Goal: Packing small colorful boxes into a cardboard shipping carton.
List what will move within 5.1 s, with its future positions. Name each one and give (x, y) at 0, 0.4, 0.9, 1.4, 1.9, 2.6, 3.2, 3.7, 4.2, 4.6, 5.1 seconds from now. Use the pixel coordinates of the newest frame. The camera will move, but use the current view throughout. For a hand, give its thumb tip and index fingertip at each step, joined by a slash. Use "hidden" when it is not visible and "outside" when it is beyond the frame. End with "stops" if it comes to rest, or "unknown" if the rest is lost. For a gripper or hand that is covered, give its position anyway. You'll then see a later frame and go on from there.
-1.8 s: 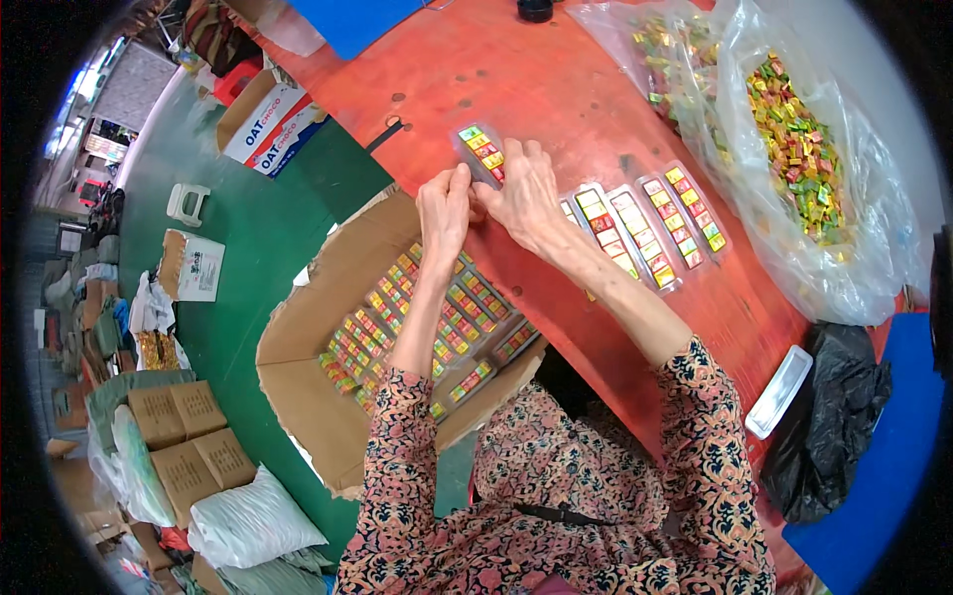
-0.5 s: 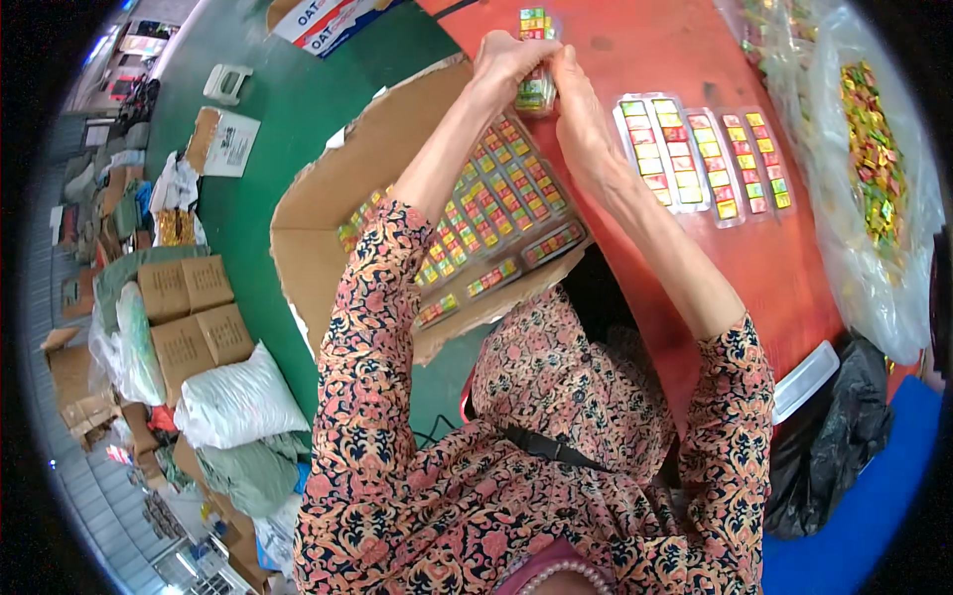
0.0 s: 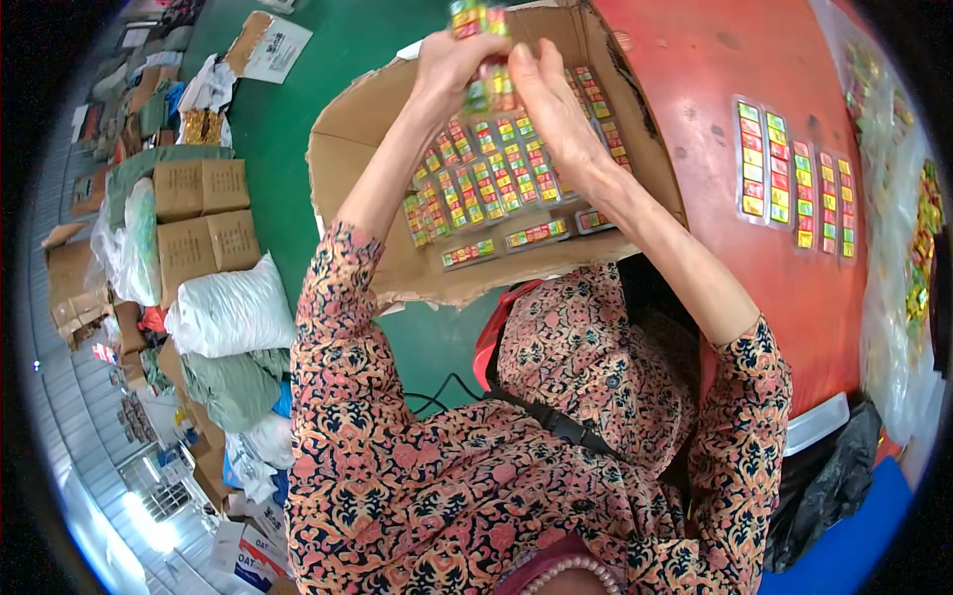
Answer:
stack of filled clear trays: (484, 57) (393, 181) (410, 209) (408, 211) (410, 214) (418, 209) (412, 214) (430, 207) stops
left hand: (502, 46)/(495, 52) (413, 178)/(407, 185) (429, 214)/(414, 218) (436, 211)/(425, 216) (435, 209)/(416, 218) (436, 198)/(415, 211) (413, 210)/(431, 214) (435, 212)/(430, 222) (411, 206)/(424, 206) (381, 136)/(383, 135) (693, 124)/(694, 111)
right hand: (521, 45)/(547, 42) (544, 184)/(549, 166) (569, 199)/(573, 187) (571, 199)/(577, 191) (577, 195)/(579, 191) (577, 199)/(579, 193) (571, 200)/(574, 195) (573, 202)/(576, 198) (597, 194)/(594, 179) (831, 224)/(837, 216) (854, 217)/(852, 215)

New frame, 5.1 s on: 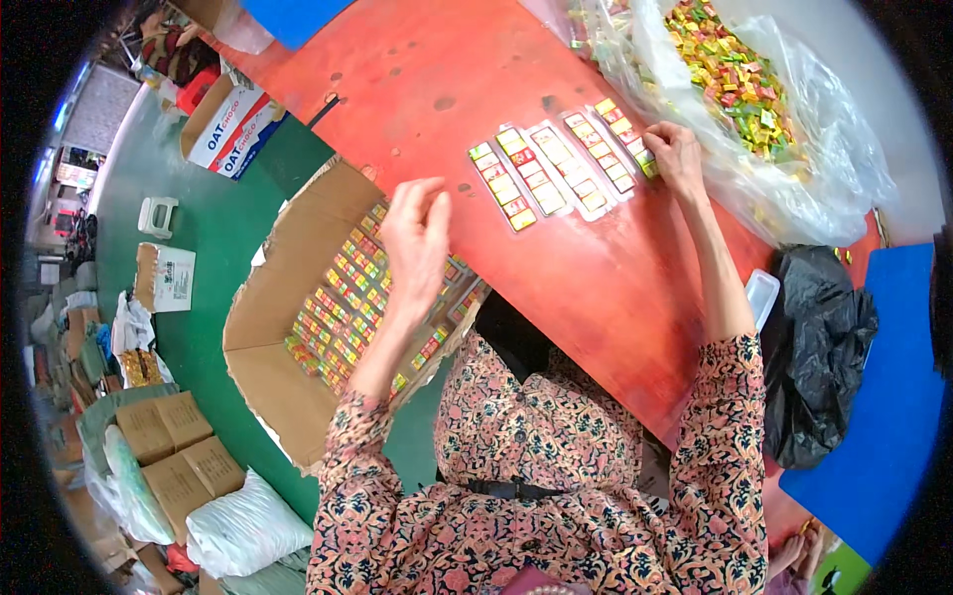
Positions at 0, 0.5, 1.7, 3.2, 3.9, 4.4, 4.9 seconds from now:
clear tray of colorful boxes: (627, 138) (597, 146) (571, 166) (543, 157) (546, 162) (550, 160) (574, 162)
clear tray of colorful boxes: (599, 152) (589, 155) (564, 171) (526, 162) (530, 167) (534, 163) (557, 164)
clear tray of colorful boxes: (569, 168) (569, 168) (562, 176) (521, 167) (525, 170) (528, 166) (552, 168)
left hand: (442, 199)/(440, 188) (480, 190)/(472, 179) (486, 192)/(483, 182) (489, 194)/(484, 180) (525, 193)/(508, 160) (527, 182)/(516, 153) (548, 183)/(540, 149)
right hand: (652, 134)/(652, 134) (612, 150)/(621, 153) (582, 178)/(604, 180) (546, 165)/(553, 164) (532, 174)/(538, 157) (539, 170)/(543, 153) (566, 168)/(567, 154)

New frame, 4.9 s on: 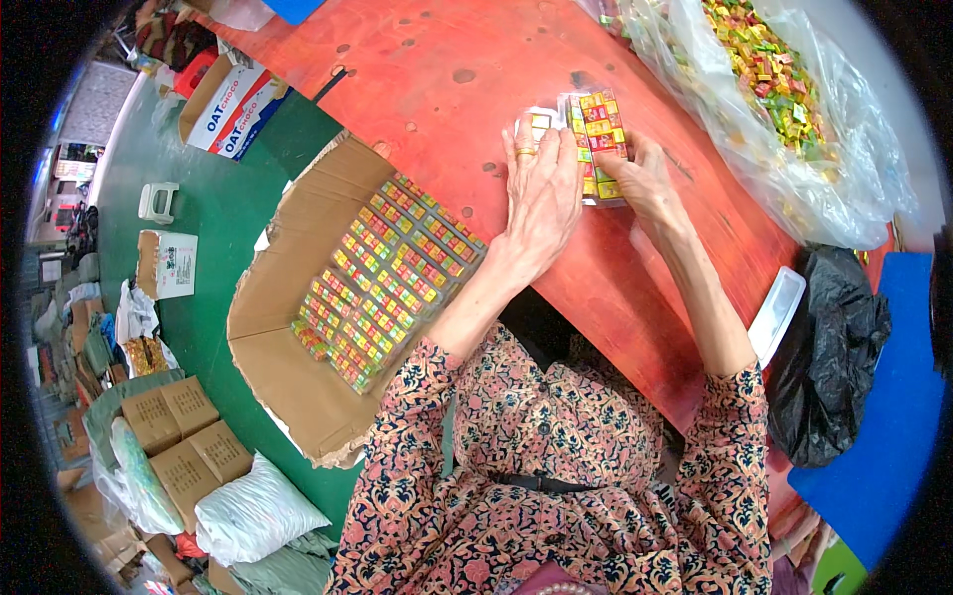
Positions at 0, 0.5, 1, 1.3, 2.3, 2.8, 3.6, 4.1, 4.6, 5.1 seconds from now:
clear tray of colorful boxes: (605, 143) (637, 149) (630, 150) (560, 154) (596, 153) (550, 145) (562, 152) (557, 142) (552, 132) (394, 181)
clear tray of colorful boxes: (591, 146) (622, 151) (617, 151) (548, 155) hidden hidden hidden hidden hidden hidden
clear tray of colorful boxes: (582, 149) (613, 152) (606, 153) (536, 156) hidden hidden hidden hidden hidden hidden
left hand: (577, 165)/(570, 128) (608, 181)/(599, 167) (595, 174)/(597, 157) (519, 168)/(522, 147) (527, 167)/(523, 133) (515, 154)/(515, 131) (549, 146)/(531, 137) (588, 168)/(538, 128) (558, 153)/(529, 123) (413, 208)/(388, 185)
right hand: (596, 150)/(595, 134) (629, 157)/(629, 143) (624, 162)/(624, 145) (553, 165)/(563, 144) (591, 149)/(598, 145) (561, 154)/(570, 145) (597, 161)/(569, 142) (620, 178)/(571, 159) (605, 106)/(600, 99) (607, 119)/(602, 103)

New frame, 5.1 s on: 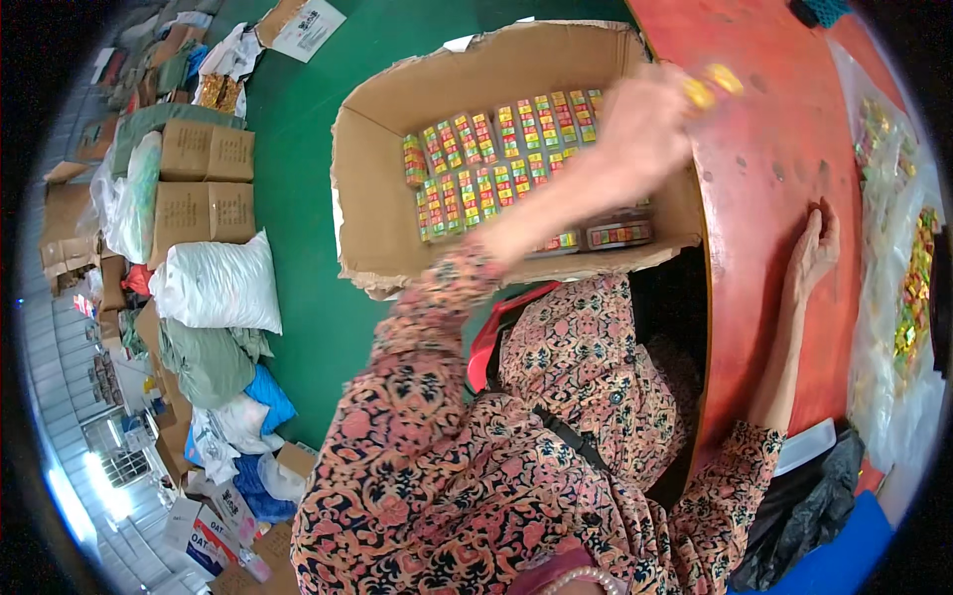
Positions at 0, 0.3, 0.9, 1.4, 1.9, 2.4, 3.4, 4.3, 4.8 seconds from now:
clear tray of colorful boxes: (682, 101) (419, 142) (409, 202) (416, 209) stops
left hand: (679, 134)/(674, 99) (435, 151)/(421, 133) (415, 205)/(399, 202) (423, 218)/(406, 210) (429, 217)/(410, 210) (433, 216)/(416, 210) (424, 231)/(412, 217) (432, 253)/(420, 234) (431, 249)/(423, 232)

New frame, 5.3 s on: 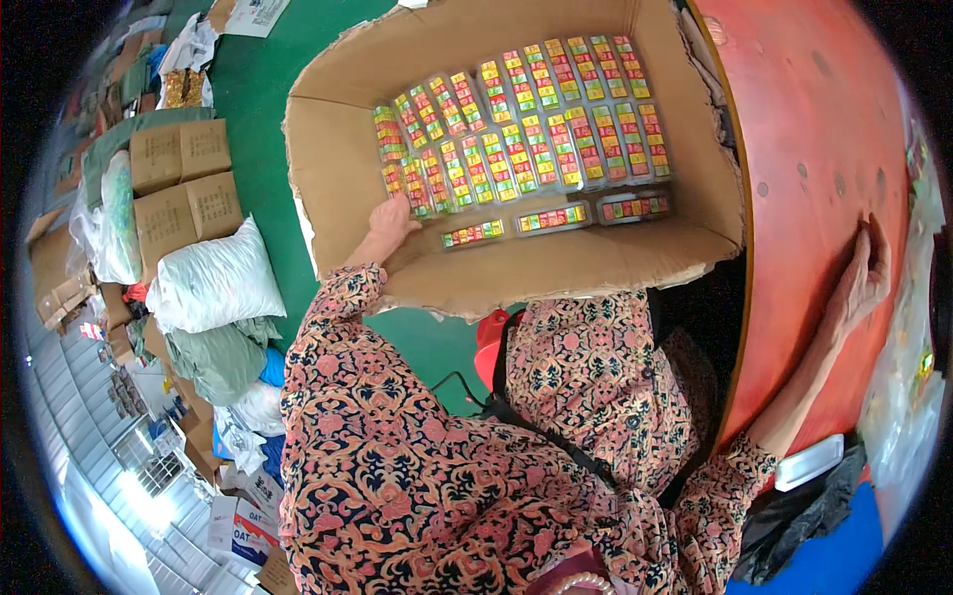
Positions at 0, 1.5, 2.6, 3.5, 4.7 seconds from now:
stack of empty clear trays: (809, 463) (809, 463) (823, 362) (823, 238) (820, 160)
left hand: (418, 225)/(401, 206) (804, 347)/(807, 340) (825, 336)/(820, 321) (827, 198)/(818, 207) (820, 137)/(796, 121)

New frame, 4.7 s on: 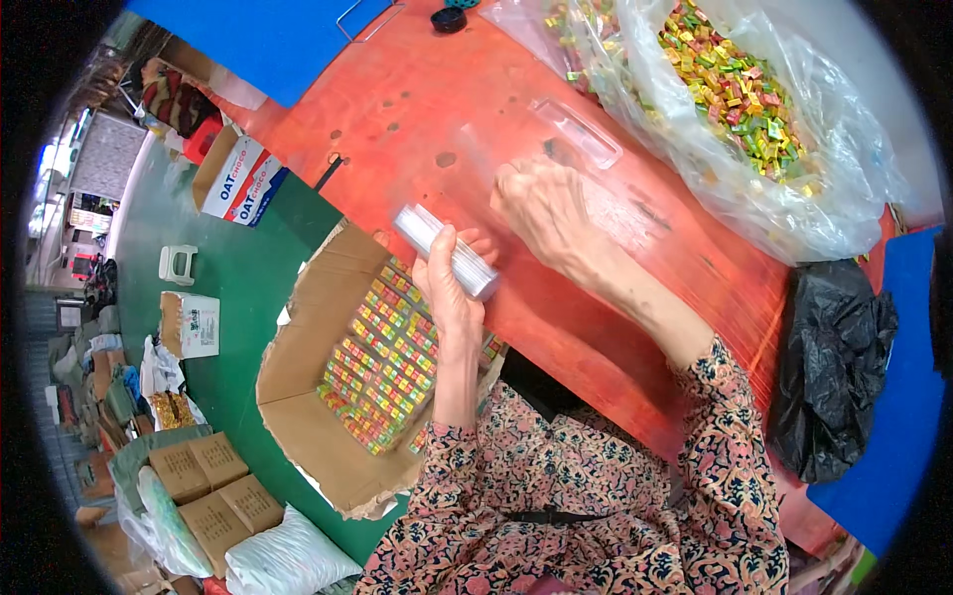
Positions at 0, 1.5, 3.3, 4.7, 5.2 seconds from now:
stack of empty clear trays: (445, 251) (443, 251) (413, 271) (405, 287) (400, 288)
empty clear plastic tray: (488, 167) (474, 159) (500, 136) stops
left hand: (451, 228)/(449, 228) (446, 223)/(453, 226) (410, 241)/(420, 243) (397, 264)/(416, 257) (394, 266)/(399, 258)
right hand: (505, 197)/(513, 199) (490, 193)/(496, 190) (487, 197)/(489, 196) (457, 244)/(462, 241) (451, 254)/(452, 242)

